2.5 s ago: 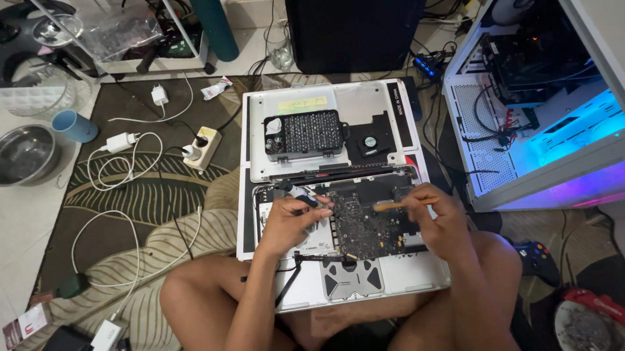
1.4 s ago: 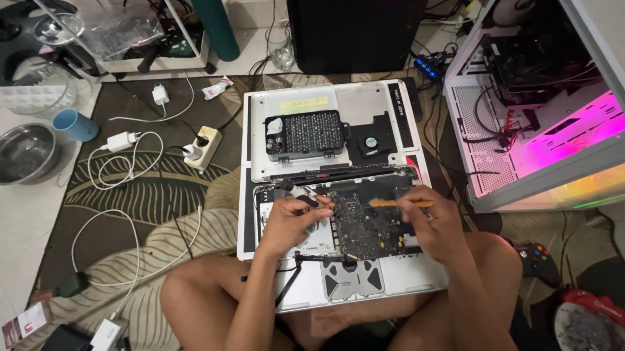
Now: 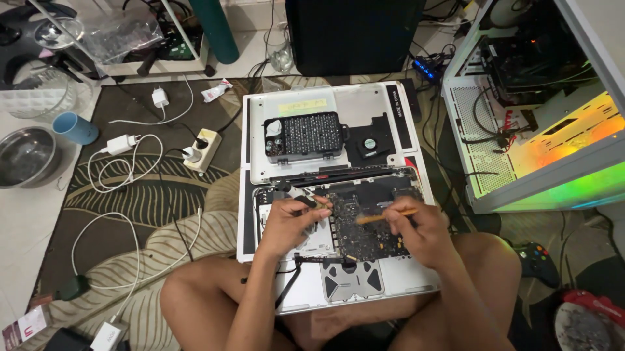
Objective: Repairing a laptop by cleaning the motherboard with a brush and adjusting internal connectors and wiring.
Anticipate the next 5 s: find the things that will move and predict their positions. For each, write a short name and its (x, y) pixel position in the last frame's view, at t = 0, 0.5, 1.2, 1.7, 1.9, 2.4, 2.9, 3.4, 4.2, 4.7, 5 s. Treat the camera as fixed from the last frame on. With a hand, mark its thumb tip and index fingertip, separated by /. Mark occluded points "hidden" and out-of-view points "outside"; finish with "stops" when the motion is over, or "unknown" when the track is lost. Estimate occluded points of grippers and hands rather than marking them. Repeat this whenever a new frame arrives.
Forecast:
small orange cleaning brush: (387, 216) (381, 211) (377, 209) (375, 207) (372, 207) (367, 215) (372, 223) (379, 236) (392, 233) (393, 210) (395, 214)
black and silver screwdriver-like tool: (300, 196) (299, 193) (299, 192) (298, 192) (298, 192) (296, 194) (299, 195) (299, 195) (298, 196) (298, 196) (305, 207)
left hand: (332, 215)/(320, 220) (327, 212)/(324, 206) (322, 206)/(325, 198) (323, 206)/(325, 198) (323, 206)/(325, 201) (323, 209)/(320, 204) (322, 207)/(325, 201) (321, 207)/(324, 201) (322, 207)/(325, 201) (321, 208)/(324, 203) (330, 220)/(321, 213)
right hand: (391, 210)/(386, 219) (386, 213)/(380, 217) (383, 212)/(376, 214) (381, 212)/(372, 212) (376, 215)/(368, 212) (372, 221)/(366, 223) (380, 224)/(374, 235) (382, 233)/(386, 251) (391, 221)/(396, 239) (396, 209)/(394, 223) (399, 210)/(397, 227)

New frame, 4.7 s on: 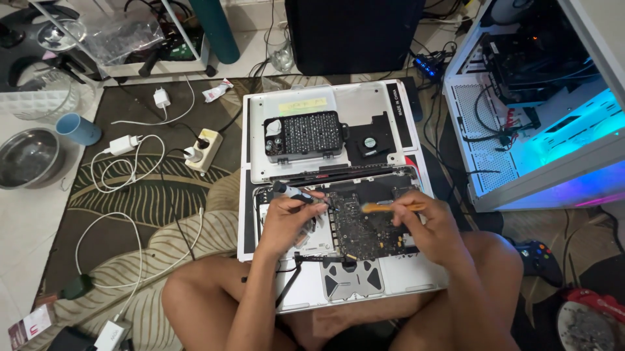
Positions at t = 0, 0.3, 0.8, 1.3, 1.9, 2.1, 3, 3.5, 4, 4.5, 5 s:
small orange cleaning brush: (393, 208) (395, 212) (401, 213) (418, 218) (425, 211) (430, 195) (439, 197) (447, 196) (451, 194) (447, 188) (439, 183)
black and silver screwdriver-like tool: (298, 194) (305, 206) (313, 209) (311, 207) stops
left hand: (321, 207)/(324, 201) (330, 219)/(321, 211) (340, 226)/(327, 226) (335, 227)/(329, 223) stops
right hand: (395, 207)/(394, 221) (398, 208)/(397, 225) (405, 211)/(402, 223) (419, 212)/(423, 232) (430, 199)/(431, 218) (432, 190)/(430, 207) (447, 184)/(442, 197) (455, 179)/(450, 191) (458, 175)/(453, 191) (456, 173)/(447, 191) (444, 177)/(439, 187)

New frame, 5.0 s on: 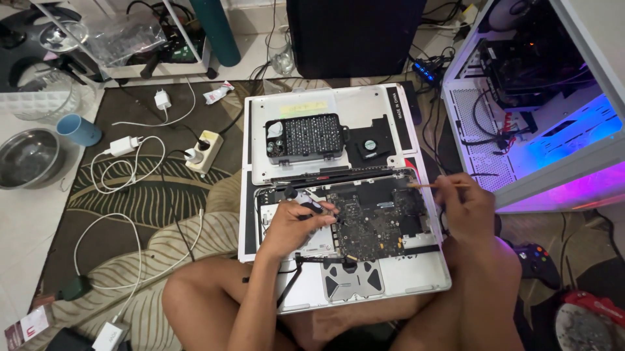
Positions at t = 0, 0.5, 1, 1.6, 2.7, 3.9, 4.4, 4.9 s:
small orange cleaning brush: (439, 185) (438, 182) (433, 188) (406, 197) (396, 202) (389, 217) (382, 218) (377, 220)
right hand: (444, 179)/(439, 189) (441, 181)/(435, 189) (437, 184)/(430, 195) (409, 198)/(405, 208) (399, 203)/(393, 212) (392, 210)/(386, 220) (385, 216)/(381, 227) (381, 220)/(377, 228)

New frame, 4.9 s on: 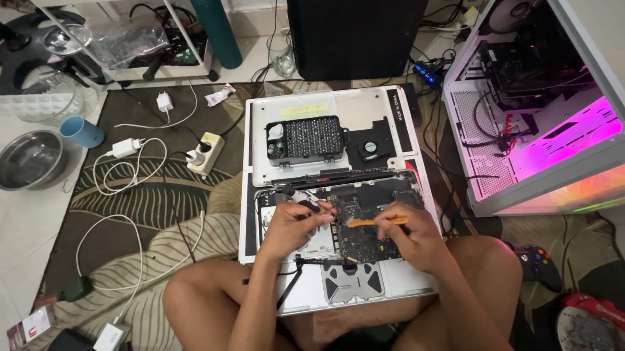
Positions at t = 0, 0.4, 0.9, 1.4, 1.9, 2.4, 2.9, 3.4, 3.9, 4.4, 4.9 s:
small orange cleaning brush: (378, 222) (378, 228) (377, 228) (378, 226) (380, 225) (386, 211) (388, 213) (383, 204) (379, 202) (374, 206) (373, 207)
black and silver screwdriver-like tool: (308, 204) (304, 198) (300, 198) (299, 196) (300, 195) (299, 194) (299, 194) (299, 193) (295, 191) (292, 180) (291, 182)
left hand: (333, 224)/(328, 221) (330, 219)/(322, 220) (328, 217)/(324, 216) (327, 217)/(324, 212) (328, 216)/(325, 210) (323, 210)/(325, 205) (325, 212)/(325, 206) (325, 211)/(326, 204) (322, 205)/(321, 199) (311, 199)/(312, 179) (315, 205)/(311, 190)
right hand: (382, 222)/(378, 230) (381, 224)/(376, 233) (381, 223)/(373, 230) (382, 223)/(375, 232) (384, 219)/(381, 232) (390, 209)/(385, 219) (395, 207)/(386, 215) (386, 210)/(381, 203) (386, 212)/(375, 200) (383, 213)/(372, 206) (382, 215)/(371, 207)

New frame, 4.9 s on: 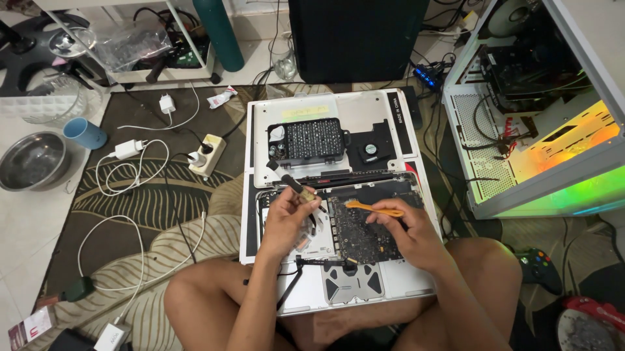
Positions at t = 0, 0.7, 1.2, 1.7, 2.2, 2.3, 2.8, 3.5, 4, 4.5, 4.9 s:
small orange cleaning brush: (374, 209) (373, 209) (373, 209) (373, 209) (373, 209) (373, 209) (373, 209) (380, 210) (383, 215) (384, 211) (365, 219)
black and silver screwdriver-like tool: (293, 183) (291, 182) (295, 180) (300, 178) (292, 181) (288, 182) (288, 191) (298, 200) (302, 203) (301, 202) (285, 195)
left hand: (316, 207)/(312, 192) (316, 206)/(309, 196) (323, 212)/(318, 197) (318, 204)/(303, 183) (317, 203)/(314, 201) (316, 202)/(315, 197) (317, 207)/(317, 199) (327, 223)/(326, 213) (333, 220)/(333, 210) (329, 217)/(330, 207) (320, 209)/(318, 197)
right hand: (382, 217)/(372, 209) (381, 217)/(372, 209) (380, 217)/(371, 210) (380, 217)/(371, 210) (381, 217)/(372, 211) (381, 217)/(372, 210) (381, 216)/(372, 208) (390, 211)/(378, 209) (391, 208)/(381, 211) (391, 206)/(380, 208) (375, 219)/(363, 218)

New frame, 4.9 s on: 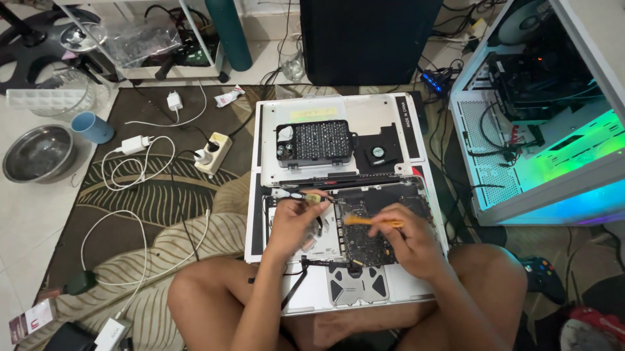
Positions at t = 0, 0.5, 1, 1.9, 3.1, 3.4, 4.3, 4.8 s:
small orange cleaning brush: (373, 221) (365, 222) (374, 224) (377, 226) (382, 233) (385, 238) (392, 232) (402, 234)
left hand: (327, 210)/(326, 198) (323, 206)/(322, 196) (331, 214)/(330, 202) (327, 221)/(327, 213) stops
right hand: (383, 222)/(371, 221) (375, 229)/(361, 222) (386, 224)/(373, 224) (387, 224)/(375, 228) (389, 222)/(381, 236) (393, 222)/(385, 239) (399, 218)/(394, 236) (407, 218)/(407, 239)

